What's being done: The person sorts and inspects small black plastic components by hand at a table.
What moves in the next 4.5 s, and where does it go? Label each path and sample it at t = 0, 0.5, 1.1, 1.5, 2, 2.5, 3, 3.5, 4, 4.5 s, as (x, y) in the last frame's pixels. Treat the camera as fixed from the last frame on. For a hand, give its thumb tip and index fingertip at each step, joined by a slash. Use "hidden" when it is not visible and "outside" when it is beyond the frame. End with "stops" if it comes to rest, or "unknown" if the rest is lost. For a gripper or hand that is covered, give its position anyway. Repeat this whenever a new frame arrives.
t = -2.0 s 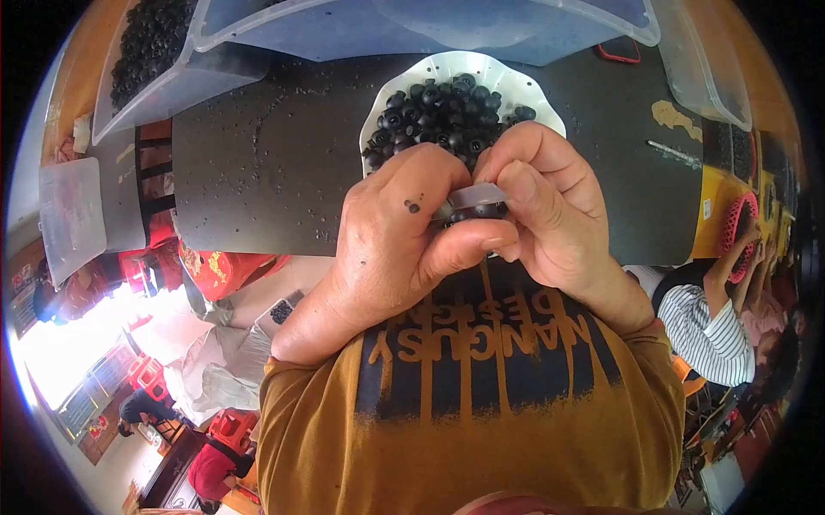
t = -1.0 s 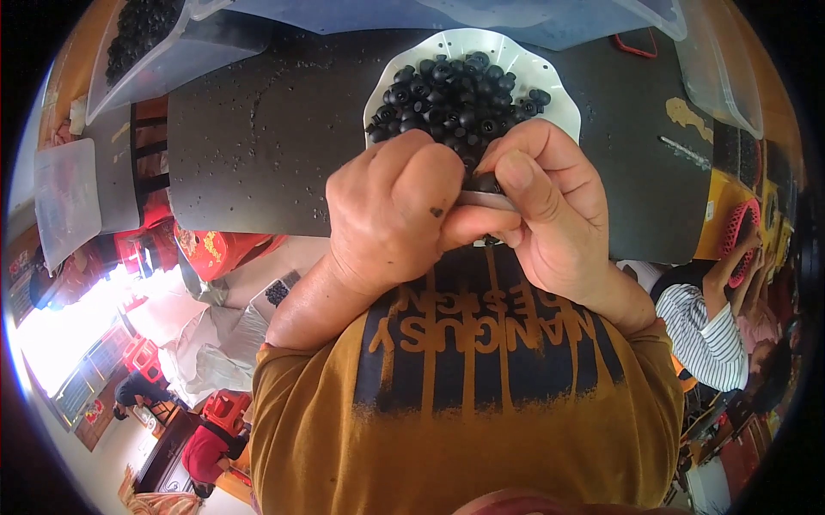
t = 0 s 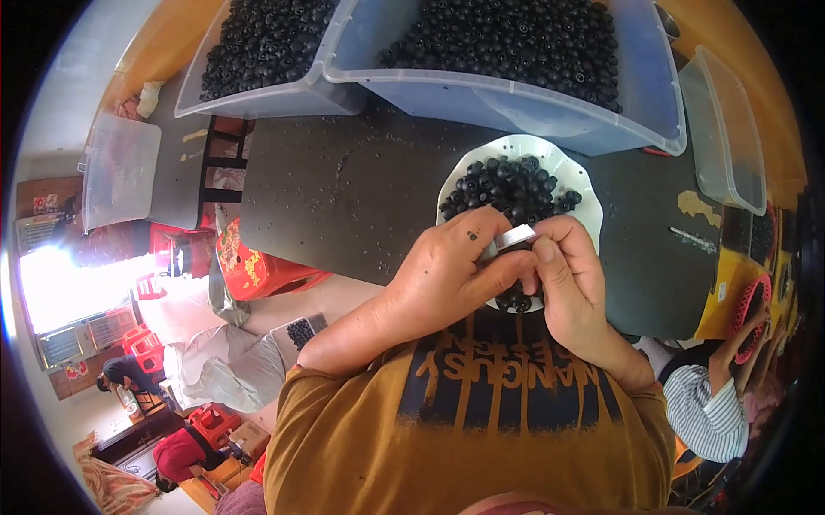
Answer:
craft knife with grey-green handle: (496, 245) (309, 160) (387, 224) (397, 224) (481, 250) (521, 256) (527, 259) (524, 264) (524, 271) (517, 267)
small black plastic cap: hidden hidden hidden (600, 196) (574, 237) (557, 258) (551, 254) (550, 270) (543, 263) (542, 274)
left hand: (526, 266)/(503, 244) (264, 71)/(322, 57) (378, 168)/(403, 176) (393, 170)/(417, 180) (519, 255)/(510, 230) (564, 294)/(529, 245) (564, 299)/(526, 246) (560, 308)/(525, 252) (555, 300)/(509, 261) (549, 306)/(505, 253)
right hand: (550, 245)/(532, 242) (602, 242)/(596, 226) (583, 210)/(577, 193) (594, 203)/(596, 195) (603, 212)/(566, 225) (578, 238)/(556, 244) (570, 238)/(546, 249) (572, 241)/(550, 257) (567, 238)/(547, 257) (563, 245)/(547, 266)

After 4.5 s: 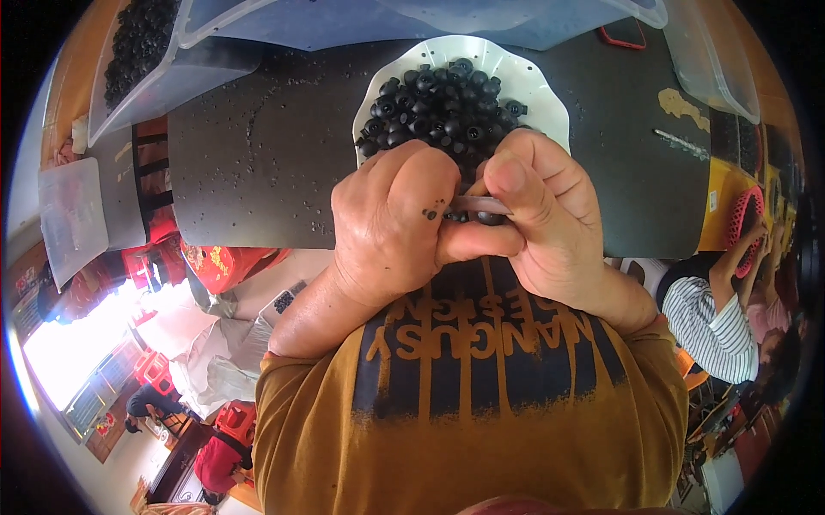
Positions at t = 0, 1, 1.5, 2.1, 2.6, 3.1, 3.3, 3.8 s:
craft knife with grey-green handle: (460, 205) (467, 203) (470, 222) (446, 209) (75, 139) (207, 148) (226, 138) (279, 138)
small black plastic cap: (491, 214) (491, 208) (490, 209) (483, 179) hidden hidden hidden hidden
left hand: (514, 251)/(440, 189) (523, 242)/(446, 188) (516, 252)/(441, 206) (492, 218)/(465, 184) unknown
right hand: (514, 165)/(497, 200) (520, 159)/(500, 191) (516, 174)/(496, 204) (514, 157)/(498, 157) (532, 158)/(524, 138) (513, 87)/(503, 72) (518, 88)/(510, 78) (508, 102)/(499, 89)

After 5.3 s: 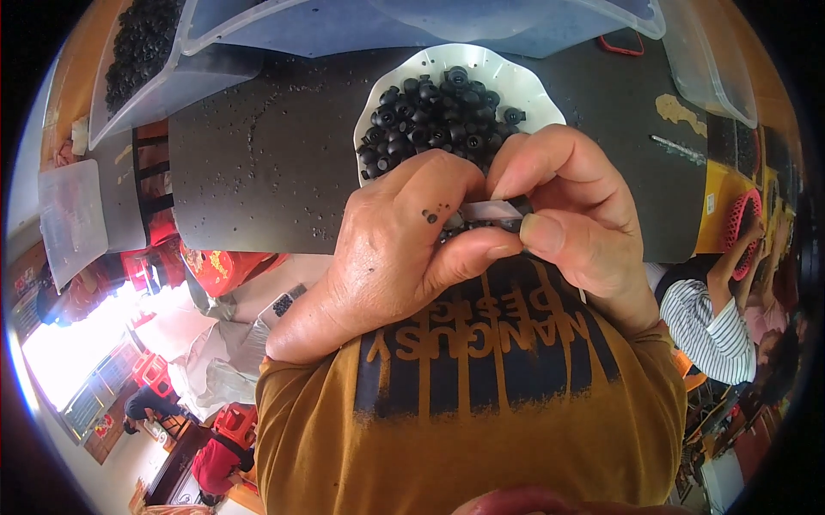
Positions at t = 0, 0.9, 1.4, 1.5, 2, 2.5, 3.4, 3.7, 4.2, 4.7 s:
craft knife with grey-green handle: (462, 215) (476, 219) (474, 230) (464, 225) (458, 222) (455, 221) (275, 166) (285, 175) (349, 177) (427, 190)
small black plastic cap: (514, 215) (502, 222) (500, 222) (499, 229) (491, 214) (487, 199) hidden hidden hidden hidden
small black plastic cap: hidden hidden hidden hidden hidden hidden (458, 77) (452, 79) (468, 151) (507, 186)
left hand: (523, 259)/(473, 195) (525, 261)/(455, 205) (525, 270)/(445, 214) (523, 271)/(440, 213) (522, 263)/(442, 207) (490, 228)/(457, 196) (272, 121)/(295, 104) (295, 129)/(314, 121) (405, 172)/(404, 145) (499, 217)/(452, 162)
right hand: (541, 235)/(515, 190) (533, 221)/(509, 203) (532, 220)/(505, 211) (531, 219)/(499, 217) (524, 202)/(496, 205) (523, 193)/(489, 184) (504, 90)/(497, 75) (465, 87)/(469, 77) (493, 161)/(467, 117) (548, 193)/(479, 172)

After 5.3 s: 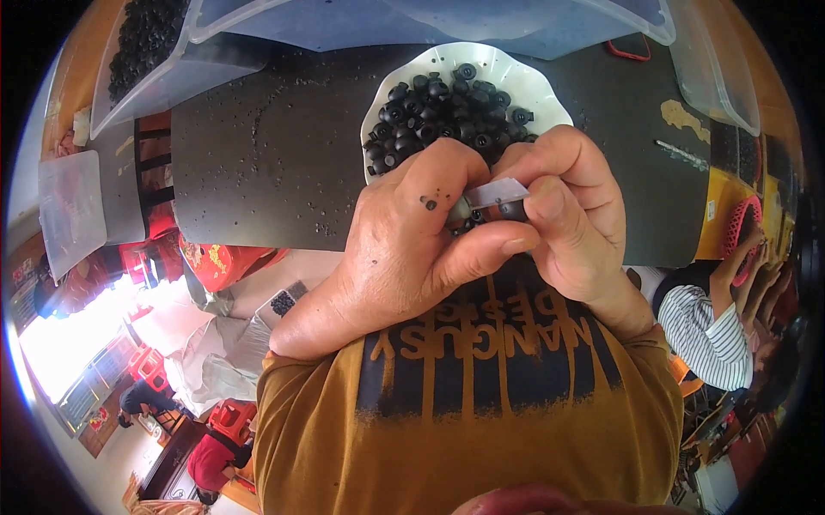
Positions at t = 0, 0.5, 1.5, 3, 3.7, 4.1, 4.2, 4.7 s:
craft knife with grey-green handle: (464, 206) (475, 205) (472, 228) (472, 206) (408, 204) (423, 202) (428, 197) (132, 117)
small black plastic cap: (513, 207) (508, 210) (486, 220) (489, 206) (493, 201) (478, 192) (475, 188) hidden
left hand: (535, 258)/(477, 188) (530, 260)/(474, 188) (522, 256)/(446, 209) (519, 242)/(446, 198) (493, 245)/(418, 189) (482, 212)/(454, 187) (484, 212)/(454, 178) (132, 48)/(149, 44)
right hand: (545, 199)/(511, 180) (537, 197)/(513, 187) (518, 214)/(501, 216) (525, 191)/(503, 194) (528, 178)/(495, 195) (515, 176)/(485, 184) (517, 173)/(483, 173) (530, 174)/(497, 152)

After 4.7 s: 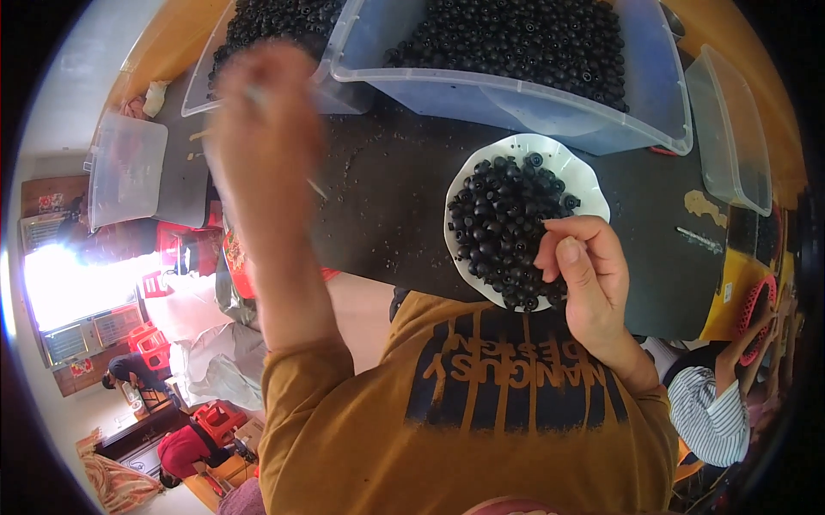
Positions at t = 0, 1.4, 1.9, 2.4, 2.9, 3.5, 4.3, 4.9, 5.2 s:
craft knife with grey-green handle: (273, 126) (387, 193) (417, 207) (495, 245) (513, 258) (517, 262) (510, 268) (490, 264) (505, 265)
small black plastic cap: hidden hidden (556, 222) (551, 247) (545, 262) (542, 266) (534, 267) stops
left hand: (290, 68)/(297, 69) (416, 174)/(406, 166) (452, 191)/(445, 175) (541, 285)/(510, 218) (559, 298)/(516, 250) (558, 305)/(513, 253) (547, 302)/(496, 256) (536, 318)/(482, 259) (544, 308)/(497, 256)
right hand: (570, 247)/(550, 229) (549, 170)/(547, 164) (573, 231)/(534, 202) (575, 232)/(549, 233) (570, 241)/(544, 250) (563, 246)/(545, 259) stops

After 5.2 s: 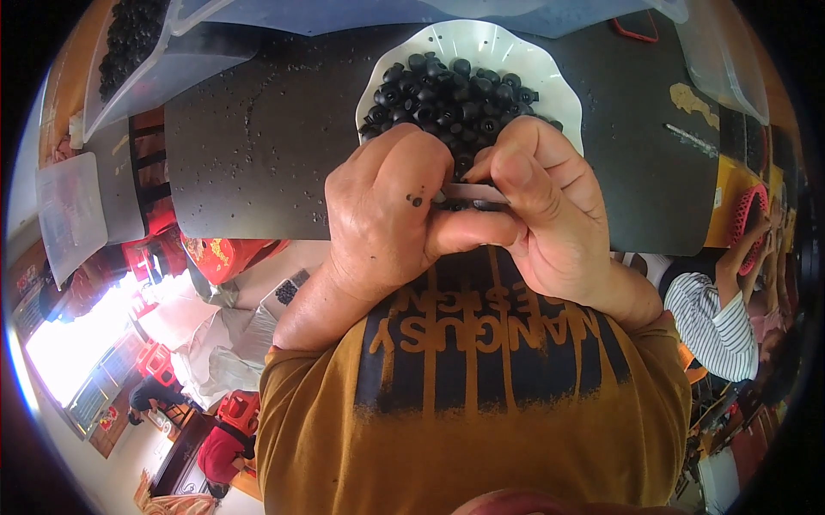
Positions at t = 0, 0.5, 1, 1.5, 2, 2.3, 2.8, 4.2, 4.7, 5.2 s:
craft knife with grey-green handle: (447, 193) (457, 192) (444, 197) (454, 197) (445, 191) (439, 188) (193, 130) (313, 209) (309, 208) (403, 251)
small black plastic cap: (487, 198) (486, 195) (478, 201) (481, 200) (477, 165) hidden hidden hidden hidden hidden
left hand: (514, 246)/(433, 182) (511, 231)/(442, 173) (508, 238)/(431, 173) (511, 233)/(441, 173) (504, 212)/(452, 164) (475, 197)/(453, 166) (222, 102)/(205, 104) (330, 194)/(325, 194) (330, 196)/(328, 199) (430, 241)/(420, 219)
right hand: (523, 155)/(494, 179) (525, 165)/(494, 179) (516, 168)/(488, 186) (519, 169)/(491, 186) (509, 145)/(489, 156) (513, 160)/(485, 149) (599, 180)/(611, 151) (474, 249)/(555, 160) (473, 236)/(541, 152) (483, 205)/(521, 115)

